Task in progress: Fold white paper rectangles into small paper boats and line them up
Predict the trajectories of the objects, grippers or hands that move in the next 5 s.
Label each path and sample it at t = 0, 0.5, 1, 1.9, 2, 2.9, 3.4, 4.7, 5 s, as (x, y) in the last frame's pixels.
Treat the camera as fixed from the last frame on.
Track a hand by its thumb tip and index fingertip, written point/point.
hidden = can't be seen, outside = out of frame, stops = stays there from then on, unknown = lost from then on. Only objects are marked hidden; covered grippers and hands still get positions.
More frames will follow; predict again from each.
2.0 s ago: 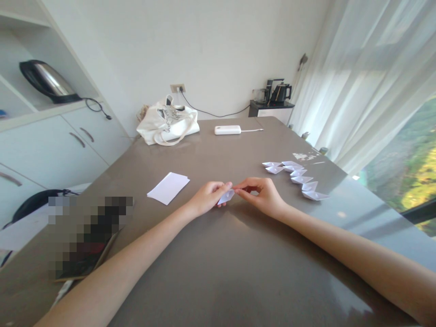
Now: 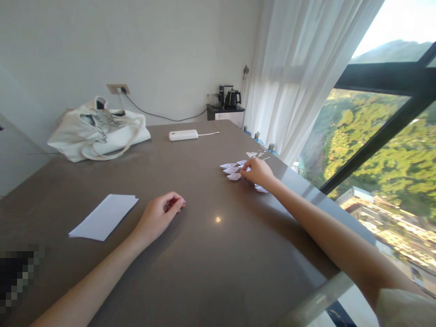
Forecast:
white paper rectangle: (104, 216) (104, 216) (104, 216) (110, 214) (113, 211) (109, 194) (126, 166) (187, 206) (189, 208)
left hand: (185, 201)/(183, 207) (184, 201)/(182, 207) (153, 204)/(148, 201) (116, 210)/(110, 206) (118, 207)/(112, 205) (105, 200)/(105, 202) (114, 174)/(120, 179) (179, 193)/(189, 197) (184, 197)/(190, 198)
right hand: (242, 171)/(242, 172) (240, 169)/(239, 169) (207, 208)/(204, 211) (192, 216)/(185, 215) (192, 216)/(186, 215) (192, 215)/(185, 215) (188, 214)/(185, 207) (197, 197)/(194, 202) (197, 193)/(191, 189)

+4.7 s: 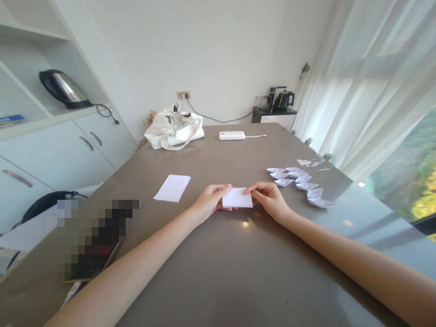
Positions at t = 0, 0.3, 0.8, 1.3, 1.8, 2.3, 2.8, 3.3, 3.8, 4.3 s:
white paper rectangle: (237, 198) (239, 200) (240, 201) (241, 203) (239, 204) (240, 207) (249, 195) (239, 197) (243, 191) (246, 205)
left hand: (232, 185)/(238, 191) (237, 189)/(240, 192) (238, 191)/(240, 194) (240, 194)/(240, 198) (238, 194)/(234, 201) (241, 197)/(240, 201) (227, 188)/(226, 191) (233, 189)/(231, 194) (227, 184)/(235, 184) (243, 198)/(240, 205)
right hand: (248, 192)/(245, 196) (249, 188)/(242, 184) (244, 191)/(245, 199) (244, 192)/(244, 199) (246, 193)/(247, 197) (242, 196)/(242, 201) (251, 183)/(253, 190) (248, 185)/(251, 192) (247, 186)/(247, 191) (242, 195)/(242, 201)

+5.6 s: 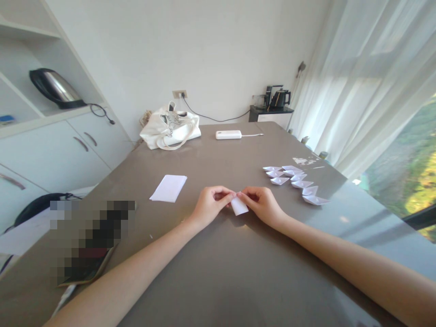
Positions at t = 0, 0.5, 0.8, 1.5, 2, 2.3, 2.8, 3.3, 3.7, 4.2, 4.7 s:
white paper rectangle: (238, 205) (241, 201) (240, 201) (240, 203) (240, 201) (241, 198) (241, 198) (240, 197) (241, 194) (237, 191) (231, 193)
left hand: (237, 195)/(236, 198) (238, 193)/(236, 201) (237, 194)/(236, 198) (237, 194)/(232, 195) (235, 192)/(232, 198) (235, 191)/(234, 194) (236, 192)/(234, 197) (241, 197)/(237, 211) (242, 199)/(239, 211) (238, 196)/(238, 207) (231, 187)/(229, 205)
right hand: (238, 194)/(242, 205) (241, 191)/(243, 201) (240, 191)/(244, 201) (241, 193)/(245, 204) (240, 191)/(243, 201) (243, 189)/(244, 198) (242, 189)/(243, 199) (242, 187)/(247, 200) (244, 185)/(246, 199) (241, 188)/(240, 198) (238, 196)/(240, 207)

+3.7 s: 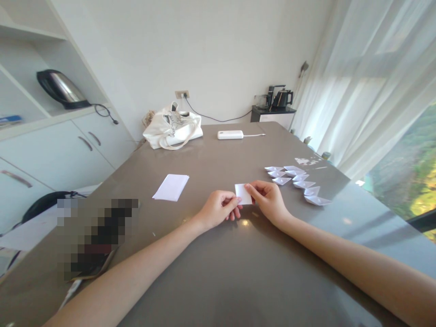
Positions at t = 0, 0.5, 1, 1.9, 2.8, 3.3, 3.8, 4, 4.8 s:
white paper rectangle: (243, 193) (239, 191) (233, 192) (239, 195) (240, 199) (243, 202) stops
left hand: (244, 198)/(240, 211) (240, 195)/(240, 206) (233, 186)/(231, 204) (247, 205)/(246, 195) (234, 190)/(230, 192) (237, 196)/(238, 197) (241, 200)/(241, 202) (241, 194)/(239, 196) (243, 199)/(240, 206)
right hand: (246, 185)/(248, 198) (243, 187)/(242, 198) (240, 195)/(242, 206) (241, 196)/(237, 188) (242, 191)/(246, 195) (241, 192)/(241, 193) stops

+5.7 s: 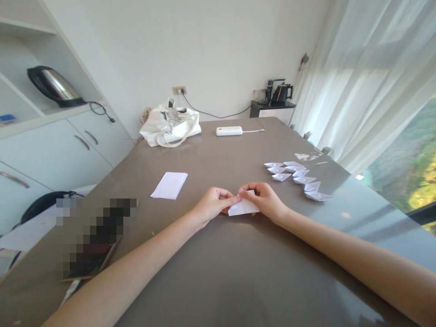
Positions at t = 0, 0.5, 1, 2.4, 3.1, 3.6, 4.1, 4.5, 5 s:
white paper rectangle: (244, 204) (244, 203) (244, 201) (234, 197) (237, 197) (241, 200) (240, 189) (237, 191) (239, 194)
left hand: (245, 198)/(238, 206) (245, 201)/(240, 206) (246, 200)/(241, 206) (235, 188)/(236, 191) (239, 194)/(239, 195) (242, 195)/(239, 195) (240, 191)/(235, 197) (232, 184)/(235, 174) (238, 193)/(237, 198)
right hand: (238, 191)/(240, 198) (239, 191)/(240, 197) (239, 191)/(239, 195) (240, 191)/(238, 186) (239, 190)/(242, 195) (238, 193)/(240, 195) (238, 193)/(236, 192) (240, 194)/(240, 184) (239, 195)/(240, 185)

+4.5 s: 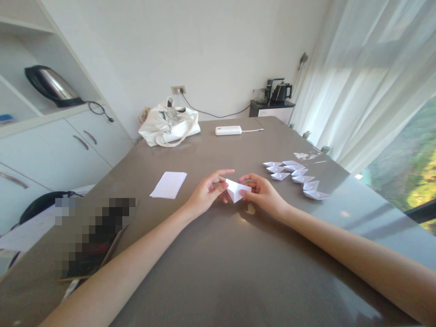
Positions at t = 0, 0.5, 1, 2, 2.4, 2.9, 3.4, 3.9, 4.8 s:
white paper rectangle: (236, 190) (238, 193) (238, 192) (238, 189) (238, 188) (240, 187) (240, 186) (238, 189) (239, 204)
left hand: (231, 183)/(234, 173) (237, 193)/(236, 197) (238, 192)/(234, 193) (238, 190)/(234, 195) (235, 185)/(235, 194) (241, 191)/(238, 200) (245, 196)/(239, 206) (236, 187)/(233, 201) (230, 203)/(232, 206)
right hand: (239, 193)/(239, 183) (238, 194)/(239, 184) (238, 193)/(241, 183) (240, 193)/(247, 180) (239, 192)/(248, 179) (240, 191)/(249, 180) (240, 190)/(250, 180) (239, 192)/(247, 180) (238, 213)/(240, 207)

